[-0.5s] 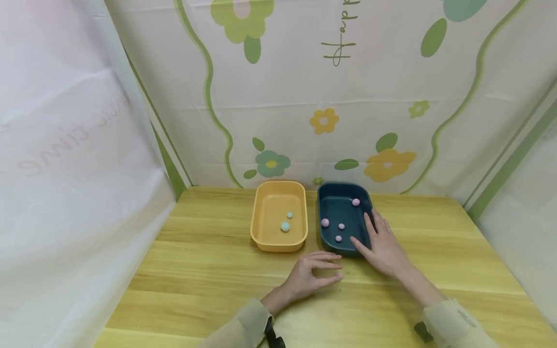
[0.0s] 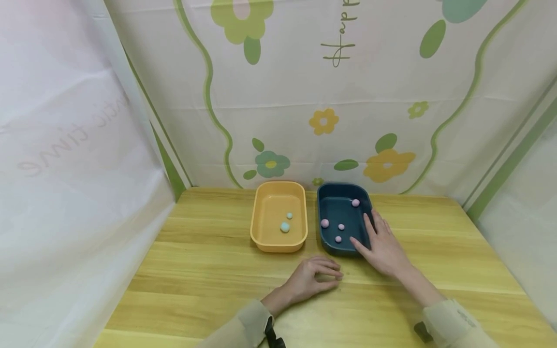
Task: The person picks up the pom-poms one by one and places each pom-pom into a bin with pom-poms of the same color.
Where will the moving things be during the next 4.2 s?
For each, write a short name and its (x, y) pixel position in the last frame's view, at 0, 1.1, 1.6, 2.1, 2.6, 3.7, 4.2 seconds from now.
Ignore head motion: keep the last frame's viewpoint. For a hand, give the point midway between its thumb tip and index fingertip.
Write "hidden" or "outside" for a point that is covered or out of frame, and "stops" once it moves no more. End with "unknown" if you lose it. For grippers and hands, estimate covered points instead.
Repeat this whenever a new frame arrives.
small pink pom-pom: hidden hidden (338, 276) (340, 270) (341, 263) (343, 249) (343, 240)
left hand: (342, 283) (342, 281) (342, 280) (342, 275) (343, 268) (346, 252) (345, 244)

